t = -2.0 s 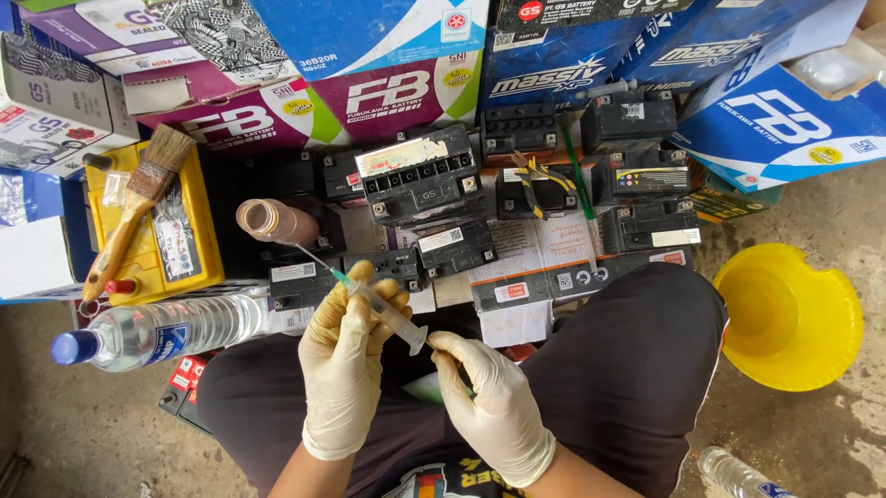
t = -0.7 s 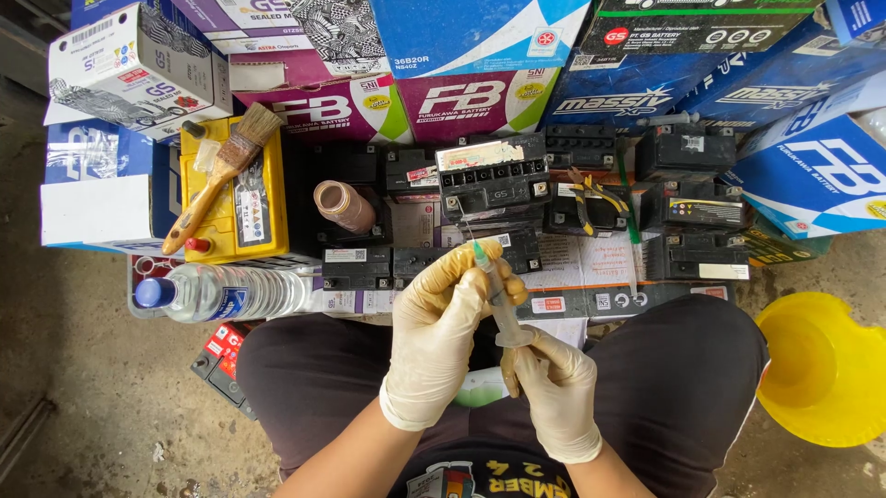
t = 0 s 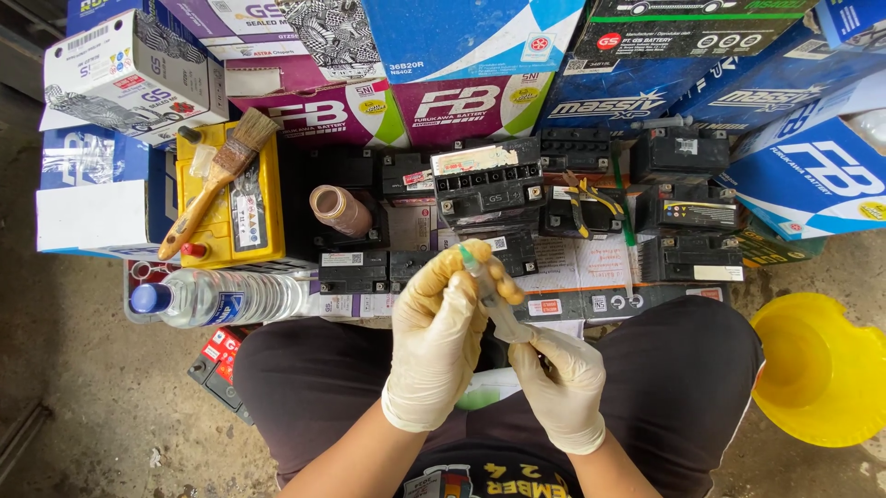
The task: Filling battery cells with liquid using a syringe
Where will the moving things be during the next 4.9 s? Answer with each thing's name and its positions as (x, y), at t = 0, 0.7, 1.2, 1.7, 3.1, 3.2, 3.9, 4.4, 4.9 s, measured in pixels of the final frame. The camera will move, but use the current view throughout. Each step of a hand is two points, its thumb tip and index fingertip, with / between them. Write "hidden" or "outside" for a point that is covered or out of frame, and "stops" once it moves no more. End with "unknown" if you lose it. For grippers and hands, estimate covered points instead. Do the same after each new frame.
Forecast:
clear syringe barrel with green-hub needle: (491, 297) (469, 264) (462, 249) (476, 258) (497, 269) (497, 268) (461, 233) (447, 232) (461, 245)
thin metal pick tool: (543, 358) (526, 343) (524, 333) (534, 339) (544, 323) (544, 323) (523, 310) (527, 321) (532, 329)
left hand: (464, 278)/(489, 251) (444, 245)/(445, 221) (427, 225)/(433, 199) (445, 227)/(448, 217) (475, 243)/(473, 230) (476, 242)/(478, 229) (424, 207)/(440, 182) (404, 217)/(417, 176) (420, 224)/(439, 192)
right hand: (521, 340)/(514, 331) (512, 337)/(511, 317) (522, 337)/(519, 309) (531, 331)/(527, 310) (547, 312)/(541, 303) (550, 313)/(540, 301) (537, 332)/(529, 303) (551, 361)/(551, 340) (550, 362)/(549, 338)

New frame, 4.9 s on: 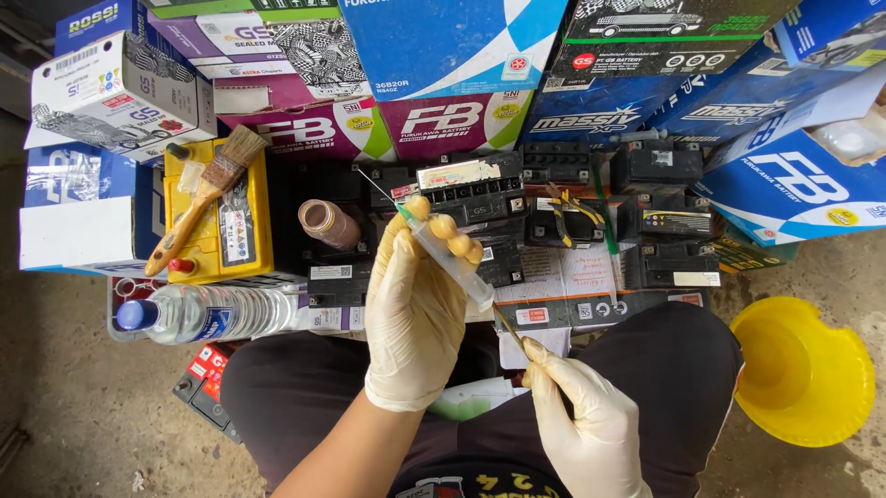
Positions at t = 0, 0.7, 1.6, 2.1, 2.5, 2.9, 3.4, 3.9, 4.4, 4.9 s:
clear syringe barrel with green-hub needle: (446, 257) (469, 274) (487, 287) (487, 283) (487, 283) (483, 278) (494, 288) (485, 286) (499, 291) (492, 286)
thin metal pick tool: (518, 338) (522, 340) (526, 340) (524, 334) (527, 335) (526, 333) (537, 356) (529, 366) (538, 362) (532, 359)
left hand: (406, 238)/(424, 207) (437, 252)/(451, 220) (461, 262)/(480, 226) (463, 258)/(484, 222) (462, 258)/(482, 220) (459, 252)/(475, 216) (472, 264)/(485, 216) (465, 256)/(483, 218) (481, 267)/(499, 227) (471, 257)/(492, 216)
right hand: (536, 370)/(535, 346) (530, 367)/(530, 338) (533, 359)/(533, 330) (540, 346)/(528, 323) (548, 343)/(531, 323) (551, 342)/(535, 324) (529, 342)/(529, 322) (525, 349)/(524, 332) (522, 346)/(529, 335) (526, 341)/(526, 333)

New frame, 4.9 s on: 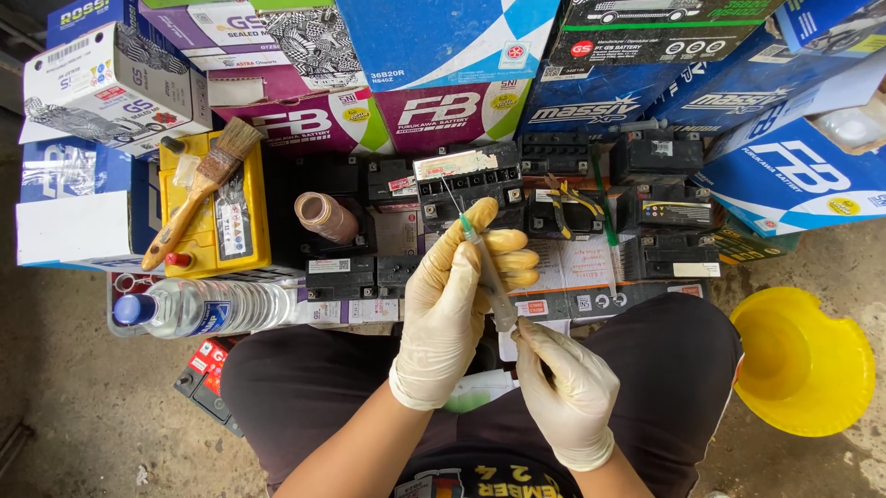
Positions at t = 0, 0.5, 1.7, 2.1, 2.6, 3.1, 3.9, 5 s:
clear syringe barrel with green-hub needle: (489, 277) (489, 269) (477, 267) (463, 255) (461, 244) (503, 265) (488, 253) (502, 255)
thin metal pick tool: (530, 350) (535, 343) (518, 329) (509, 323) (503, 319) (534, 328) (526, 315) (532, 321)
left hand: (468, 248)/(489, 206) (466, 243)/(487, 200) (452, 237)/(473, 194) (441, 226)/(458, 191) (432, 218)/(447, 183) (499, 257)/(496, 198) (478, 242)/(482, 201) (496, 256)/(495, 206)
right hand: (524, 332)/(524, 325) (533, 331)/(531, 319) (546, 347)/(527, 324) (544, 348)/(525, 324) (514, 357)/(513, 327) (538, 337)/(534, 313) (550, 333)/(533, 314) (541, 332)/(537, 320)

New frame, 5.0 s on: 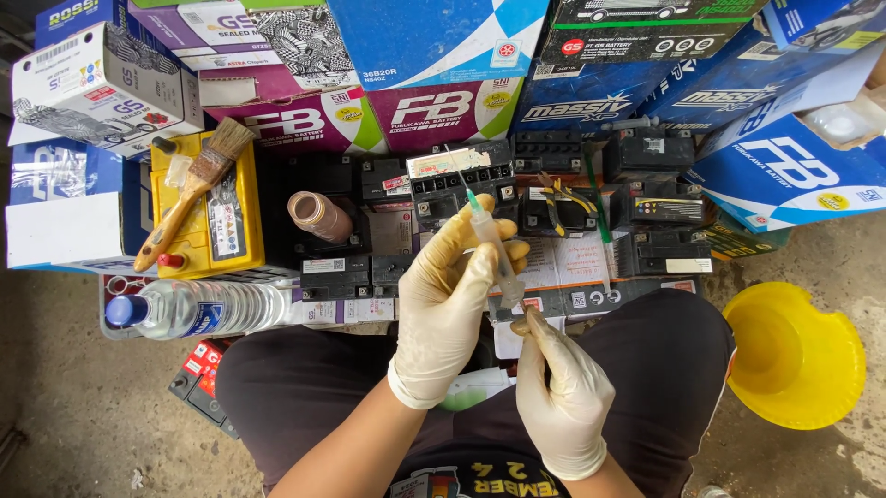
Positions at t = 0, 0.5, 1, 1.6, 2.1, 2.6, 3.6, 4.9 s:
clear syringe barrel with green-hub needle: (494, 252) (501, 264) (501, 260) (483, 245) (468, 232) (493, 253) (494, 250) (491, 237)
thin metal pick tool: (526, 317) (531, 337) (535, 343) (529, 309) (519, 304) (531, 326) (535, 330) (528, 309)
left hand: (489, 252)/(487, 203) (505, 255)/(494, 222) (500, 254)/(497, 221) (471, 240)/(480, 197) (452, 234)/(451, 183) (487, 249)/(491, 200) (486, 239)/(490, 200) (492, 233)/(490, 195)
right hand: (535, 328)/(530, 315) (528, 323)/(522, 308) (525, 342)/(522, 323) (550, 323)/(541, 314) (534, 338)/(530, 315) (526, 319)/(523, 298) (535, 318)/(529, 296) (542, 321)/(533, 306)

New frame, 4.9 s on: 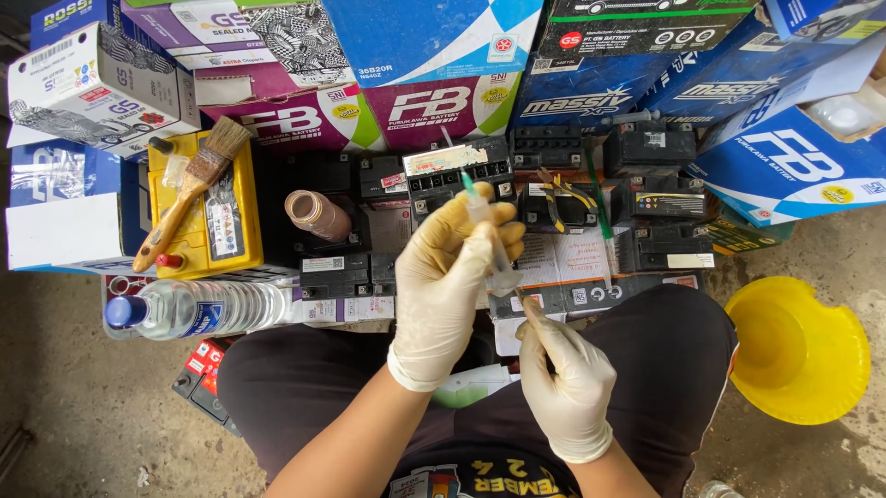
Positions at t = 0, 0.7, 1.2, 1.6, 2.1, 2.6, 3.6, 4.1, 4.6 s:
clear syringe barrel with green-hub needle: (487, 235) (474, 229) (468, 225) (463, 227) (467, 227) (468, 231) (465, 230) (465, 229) (456, 225)
thin metal pick tool: (526, 307) (513, 308) (509, 304) (510, 306) (506, 307) (507, 305) (500, 299) (502, 298) (499, 310)
left hand: (487, 232)/(486, 192) (466, 214)/(468, 181) (460, 211)/(462, 179) (453, 214)/(456, 180) (459, 214)/(462, 183) (462, 221)/(457, 182) (457, 216)/(464, 179) (457, 211)/(466, 178) (445, 220)/(445, 185)
right hand: (540, 320)/(530, 305) (529, 323)/(524, 306) (529, 324)/(521, 306) (531, 328)/(524, 309) (528, 331)/(518, 310) (523, 336)/(515, 309) (517, 326)/(507, 298) (524, 327)/(509, 300) (514, 342)/(504, 306)

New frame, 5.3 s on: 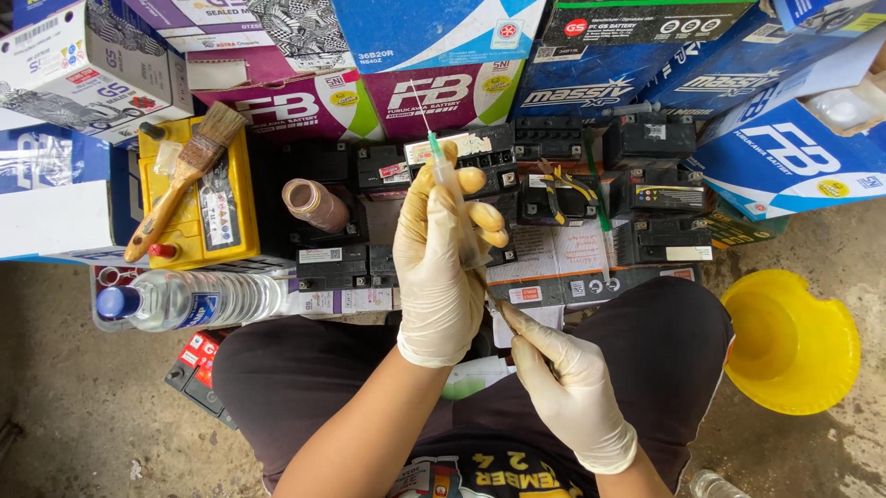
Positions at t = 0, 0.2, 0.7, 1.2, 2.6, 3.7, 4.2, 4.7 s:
clear syringe barrel with green-hub needle: (455, 205) (451, 202) (447, 200) (478, 212) (427, 242) (385, 267) (421, 267) (421, 271)
thin metal pick tool: (497, 306) (499, 299) (502, 291) (516, 291) (628, 219) (544, 160) hidden hidden
small black rubber stopper: (468, 253) (471, 248) (472, 245) (496, 259) (441, 308) (401, 325) (442, 330) (490, 325)
left hand: (440, 193)/(447, 160) (429, 187)/(440, 150) (424, 191)/(428, 146) (465, 206)/(470, 156) (404, 221)/(433, 190) (358, 249)/(386, 218) (392, 253)/(416, 215) (397, 252)/(414, 225)
right hand: (516, 346)/(506, 310) (517, 342)/(512, 308) (525, 339)/(519, 305) (531, 325)/(526, 295) (619, 272)/(632, 231) (542, 174)/(551, 146) (440, 346)/(456, 316) (485, 325)/(496, 326)

